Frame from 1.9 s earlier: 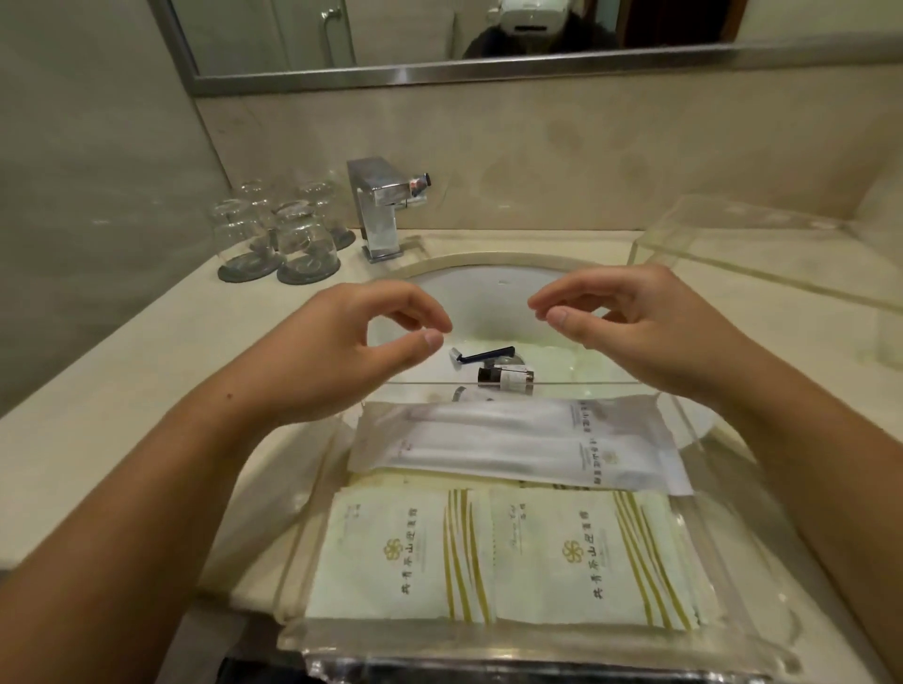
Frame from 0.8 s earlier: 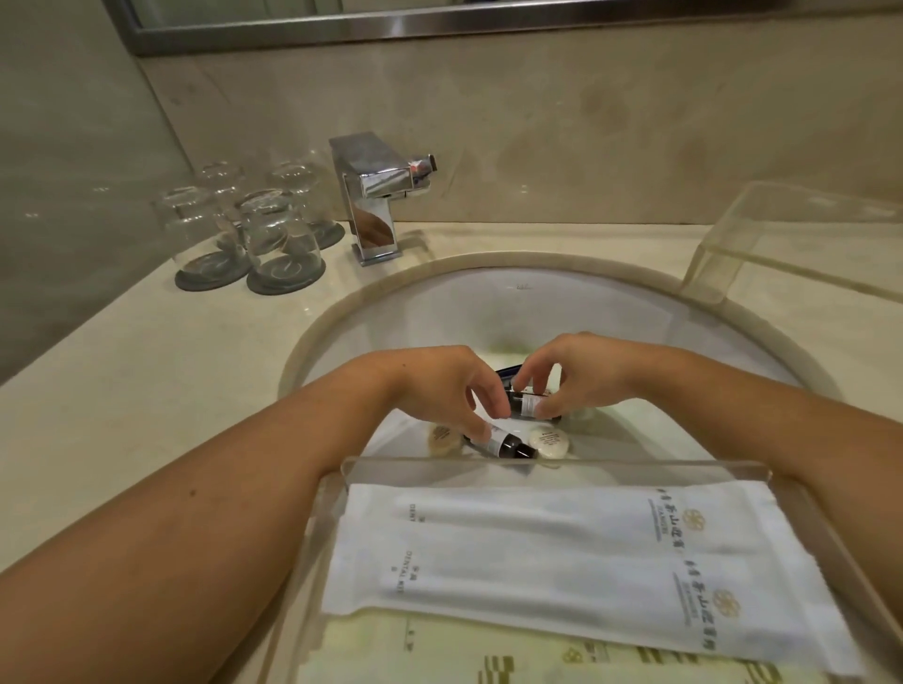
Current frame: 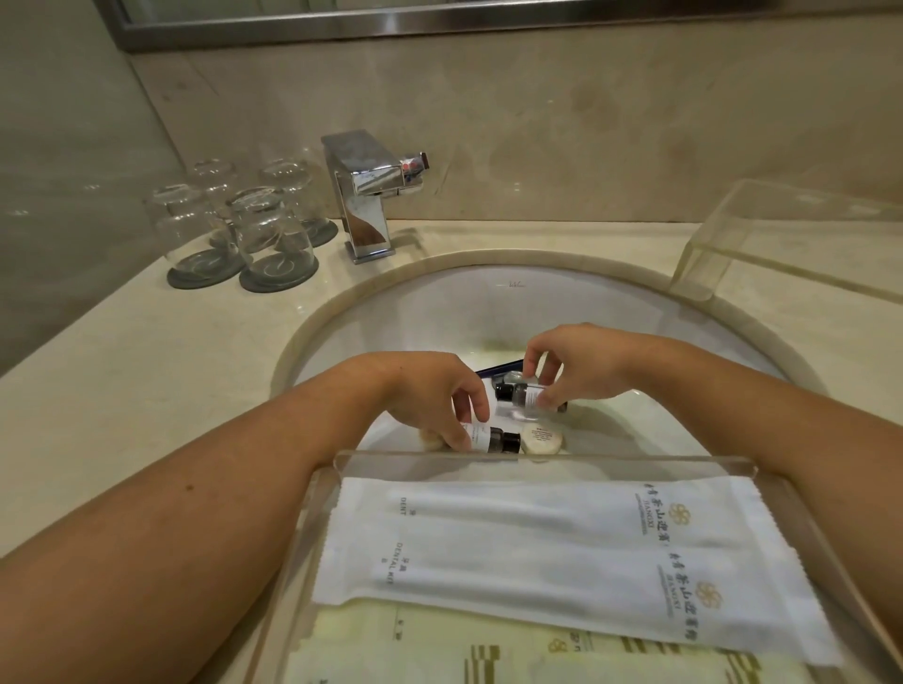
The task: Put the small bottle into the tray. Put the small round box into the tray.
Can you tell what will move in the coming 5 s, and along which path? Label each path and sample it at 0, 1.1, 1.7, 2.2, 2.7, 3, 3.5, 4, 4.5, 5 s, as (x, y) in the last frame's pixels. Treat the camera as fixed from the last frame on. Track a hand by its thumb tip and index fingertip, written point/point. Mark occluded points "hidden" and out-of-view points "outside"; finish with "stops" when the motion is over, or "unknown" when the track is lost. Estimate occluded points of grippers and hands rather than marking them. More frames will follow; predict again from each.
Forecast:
small dark bottle with white label: (487, 439) (439, 414) outside outside outside outside stops
small dark bottle with white label: (538, 398) (620, 464) outside outside outside outside stops
left hand: (471, 446)/(485, 423) (452, 478)/(469, 313) outside outside outside outside (432, 386)/(465, 380) (447, 340)/(463, 344) (438, 417)/(456, 399) (432, 459)/(461, 433)
right hand: (535, 403)/(529, 378) (649, 511)/(644, 459) outside outside outside outside (642, 383)/(621, 381) (562, 358)/(552, 358) (541, 457)/(512, 433) (551, 470)/(525, 446)

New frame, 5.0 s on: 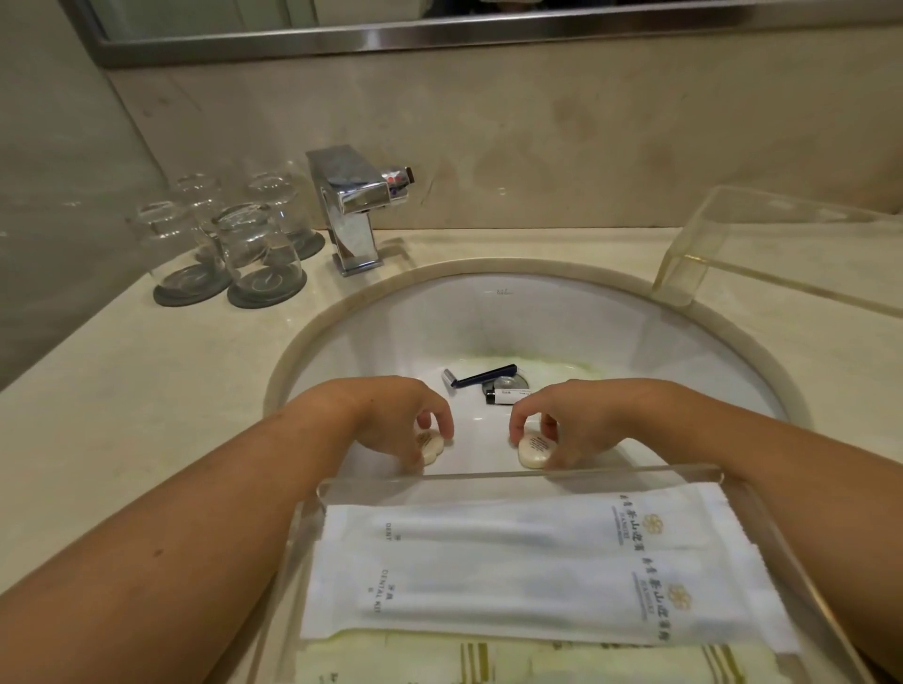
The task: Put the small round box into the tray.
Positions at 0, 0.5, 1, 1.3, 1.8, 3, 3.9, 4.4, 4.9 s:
small round white box: (429, 447) (434, 421) (441, 367) (536, 468) outside outside outside outside (762, 681)
small round white box: (536, 450) (534, 421) (592, 346) (673, 424) outside outside outside outside outside
left hand: (425, 468)/(453, 441) (435, 440)/(450, 404) (453, 387)/(448, 336) (537, 489)/(539, 414) outside outside outside outside outside
right hand: (542, 474)/(516, 451) (537, 446)/(519, 414) (583, 371)/(584, 327) (682, 468)/(658, 397) outside outside outside outside outside

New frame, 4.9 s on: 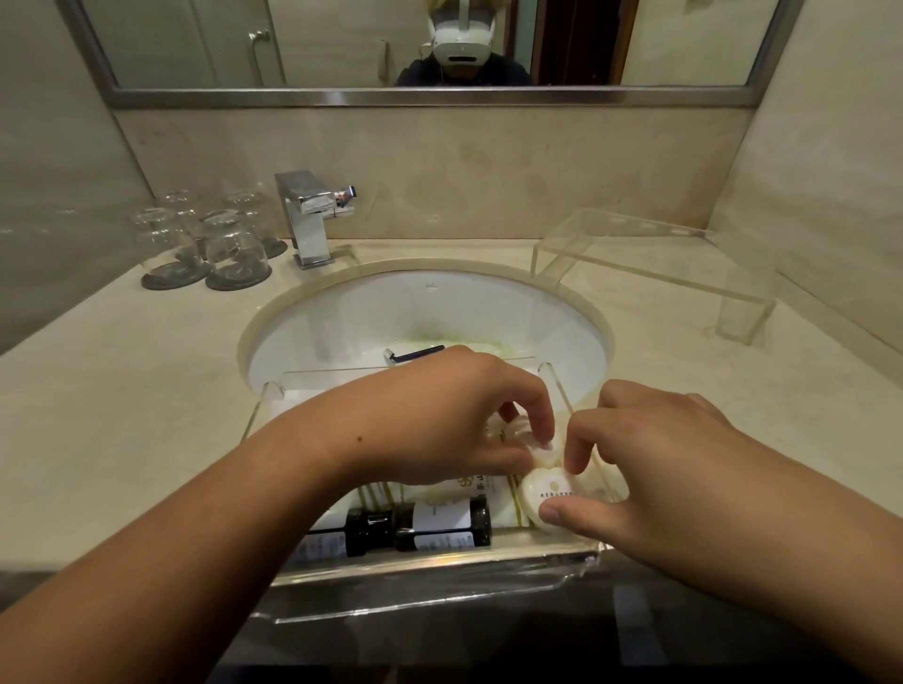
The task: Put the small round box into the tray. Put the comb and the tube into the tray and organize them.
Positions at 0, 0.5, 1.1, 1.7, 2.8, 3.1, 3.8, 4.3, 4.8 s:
small round white box: (532, 443) (551, 436) stops
small round white box: (552, 495) (568, 487) stops
dark blue razor: (416, 354) (416, 354) (416, 354) (416, 354) (390, 308) (367, 289) (319, 340) (313, 445) (300, 458)
small white tube with black cap: (431, 354) (431, 354) (431, 354) (432, 361) (431, 335) (421, 310) (369, 384) (357, 463) (312, 497)
left hand: (541, 460)/(556, 436) (473, 364)/(489, 347) (364, 322)/(376, 326) (376, 357)/(395, 342) (372, 343)/(371, 335) (364, 323)/(360, 302) (277, 381)/(286, 359) (288, 451)/(302, 440) (279, 473)/(294, 455)
right hand: (523, 508)/(561, 472) (541, 362)/(544, 361) (480, 315)/(481, 323) (441, 369)/(436, 357) (436, 344)/(436, 334) (426, 324)/(426, 311) (380, 421)/(376, 383) (343, 489)/(338, 454) (315, 497)/(300, 476)

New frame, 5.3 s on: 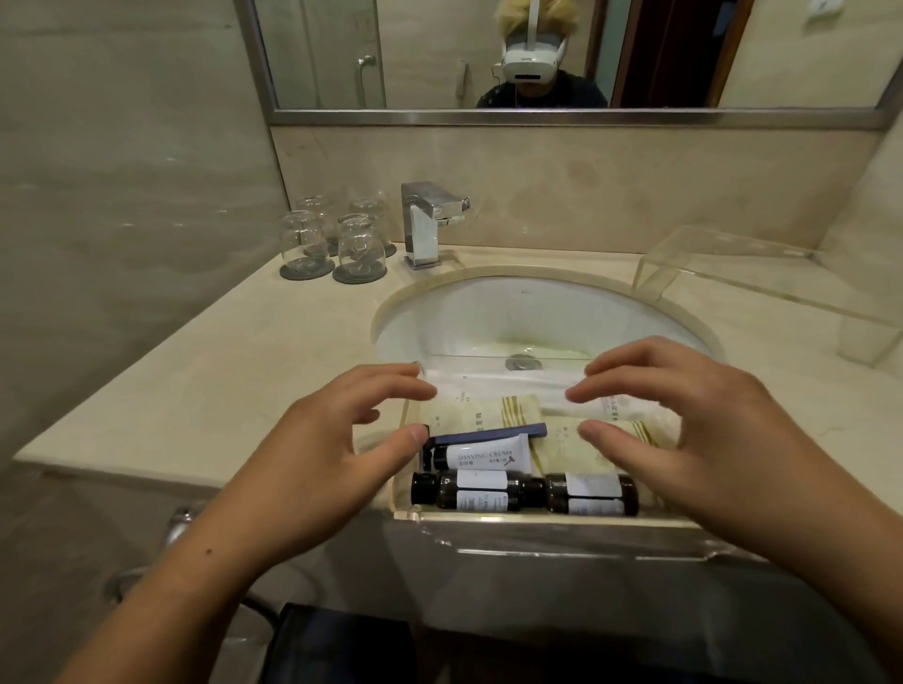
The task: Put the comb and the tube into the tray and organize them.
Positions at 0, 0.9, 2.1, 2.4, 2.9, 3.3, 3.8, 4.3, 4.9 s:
clear acrylic tray with toiletry packets: (553, 444) (582, 428) (723, 355) (721, 350) (737, 335) (742, 322) (748, 307) (753, 289) (759, 276)
left hand: (423, 430)/(440, 397) (543, 466)/(494, 357) (671, 302)/(660, 263) (679, 295)/(665, 260) (746, 291)/(728, 285) (725, 285)/(714, 267) (728, 296)/(723, 275) (687, 284)/(654, 242) (666, 263)/(653, 257)
right hand: (587, 435)/(565, 405) (664, 514)/(702, 383) (764, 373)/(794, 327) (757, 369)/(782, 325) (759, 353)/(793, 314) (765, 343)/(802, 303) (780, 326)/(785, 294) (794, 306)/(799, 269) (794, 304)/(789, 274)

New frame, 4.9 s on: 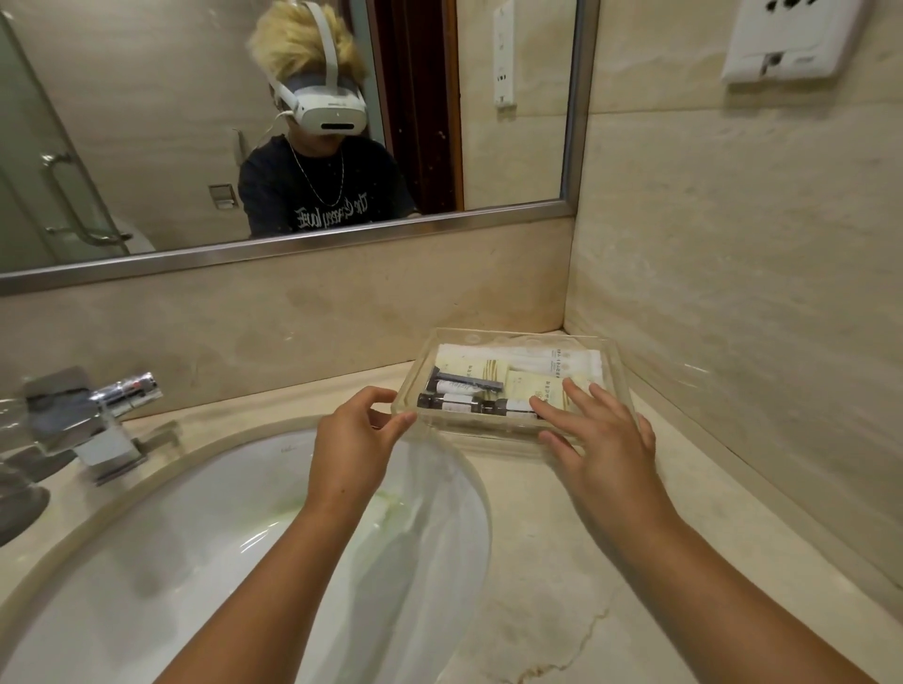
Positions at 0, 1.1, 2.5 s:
clear acrylic tray with toiletry packets: (511, 389) (517, 374) (513, 363)
clear acrylic tray cover: (515, 378) (529, 369) (525, 356)
left hand: (413, 408)/(401, 399) (456, 455)/(422, 410) (475, 448)/(438, 384)
right hand: (540, 433)/(528, 399) (520, 393)/(567, 370) (497, 412)/(544, 365)

